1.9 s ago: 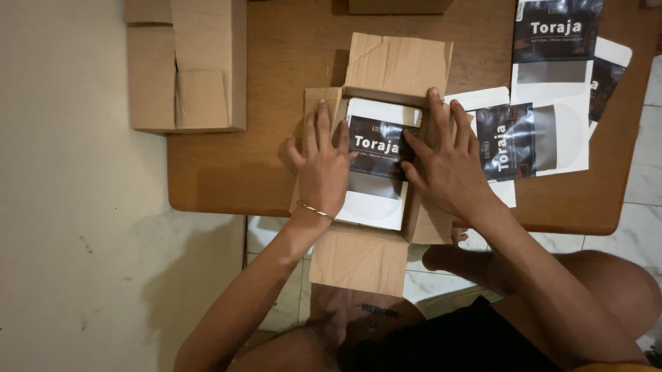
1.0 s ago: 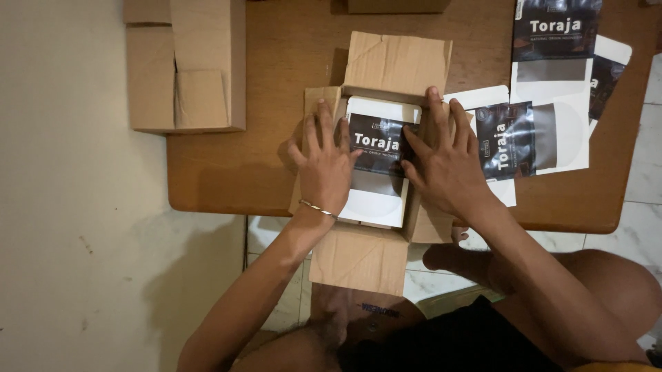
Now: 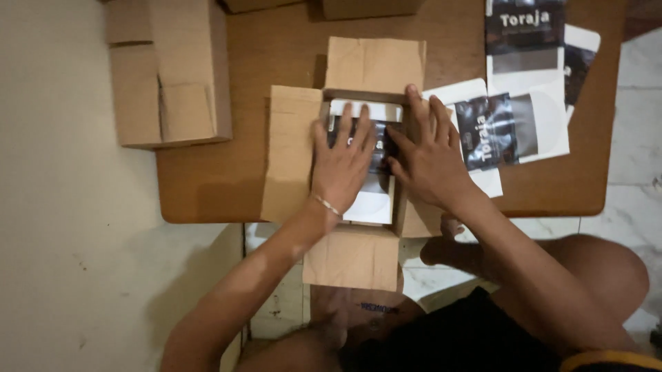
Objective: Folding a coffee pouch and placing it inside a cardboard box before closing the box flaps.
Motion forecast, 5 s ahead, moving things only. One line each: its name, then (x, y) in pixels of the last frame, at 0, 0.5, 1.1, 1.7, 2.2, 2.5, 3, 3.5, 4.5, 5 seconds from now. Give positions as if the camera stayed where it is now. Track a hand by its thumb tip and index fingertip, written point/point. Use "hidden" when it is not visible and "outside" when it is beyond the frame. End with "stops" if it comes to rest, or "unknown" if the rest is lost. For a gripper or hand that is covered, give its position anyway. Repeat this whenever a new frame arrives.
brown cardboard box: (360, 161) (362, 161) (359, 157) (360, 157) (362, 151) (359, 142) (362, 140) (360, 141) (365, 145) (365, 145)
black and white Toraja coffee pouch: (362, 161) (365, 163) (362, 159) (366, 165) (349, 157) stops
left hand: (365, 148)/(374, 126) (370, 140)/(388, 114) (374, 153)/(383, 111) (358, 134)/(364, 112) (325, 125)/(336, 94) (320, 114)/(329, 82) (357, 139)/(361, 103) (343, 130)/(343, 113) (303, 127)/(312, 73) (342, 148)/(353, 125)
right hand: (390, 162)/(391, 131) (394, 157)/(393, 130) (440, 166)/(474, 108) (447, 187)/(478, 107) (402, 230)/(404, 145) (416, 246)/(393, 157) (392, 231)/(393, 153) (396, 226)/(390, 152) (387, 219)/(394, 152) (393, 204)/(396, 155)

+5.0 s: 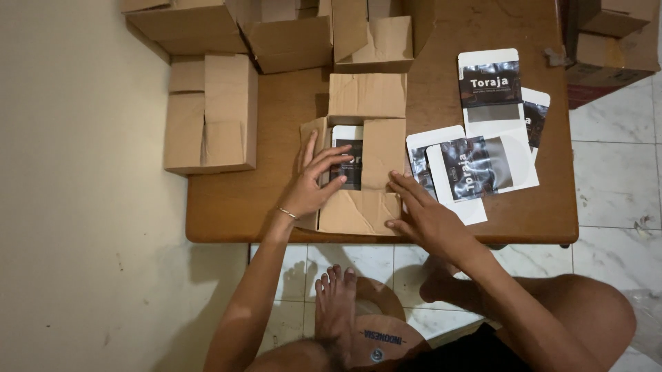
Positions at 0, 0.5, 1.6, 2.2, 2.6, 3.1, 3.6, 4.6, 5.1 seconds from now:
left hand: (344, 179)/(352, 160) (340, 181)/(352, 158) (319, 156)/(282, 138) (349, 162)/(324, 128) (367, 182)/(332, 133) (369, 171)/(332, 134) (366, 180)/(331, 135) (364, 178)/(334, 138) (365, 176)/(335, 138)
right hand: (388, 224)/(388, 184) (392, 222)/(390, 187) (359, 214)/(380, 167) (359, 213)/(381, 167) (359, 212)/(380, 167) (370, 173)/(396, 105) (365, 151)/(399, 87) (396, 135)/(404, 86) (412, 114)/(401, 88)

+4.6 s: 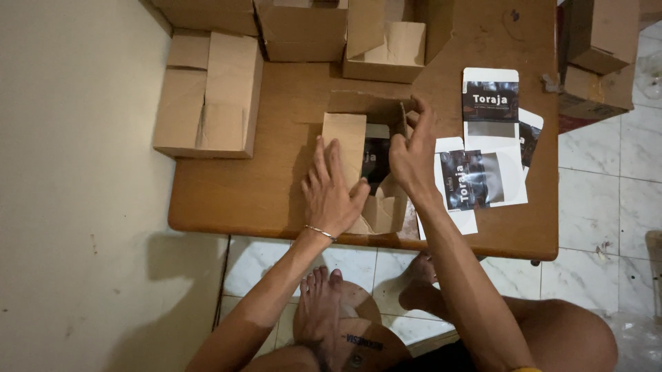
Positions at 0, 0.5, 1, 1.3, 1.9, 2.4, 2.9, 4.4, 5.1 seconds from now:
left hand: (364, 183)/(337, 140) (365, 181)/(339, 140) (366, 183)/(340, 141) (365, 181)/(340, 142) (355, 174)/(336, 146) (352, 176)/(340, 140) (341, 156)/(340, 126) (357, 164)/(341, 127) (348, 153)/(340, 126)
right hand: (399, 143)/(412, 95) (418, 124)/(410, 97) (417, 130)/(404, 122) (394, 133)/(388, 125) (370, 139)/(377, 115) (372, 180)/(393, 142) (377, 195)/(415, 146) (385, 194)/(411, 152) (386, 188)/(411, 150)

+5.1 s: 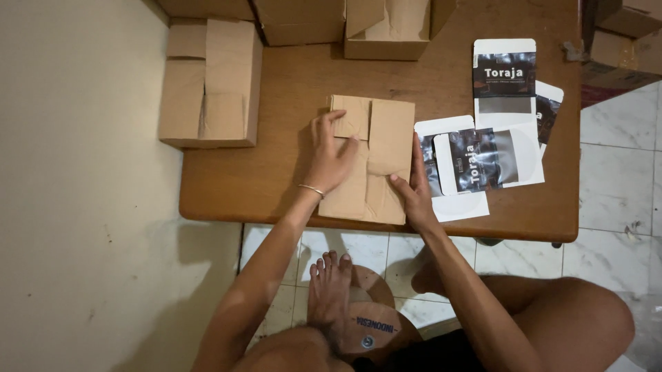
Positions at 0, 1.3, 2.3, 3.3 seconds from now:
brown cardboard box: (367, 159) (254, 84) outside outside
left hand: (355, 141)/(346, 113) (224, 136)/(210, 101) outside outside
right hand: (395, 176)/(421, 136) (338, 174)/(346, 122) (337, 176)/(333, 151) (330, 183)/(327, 156)

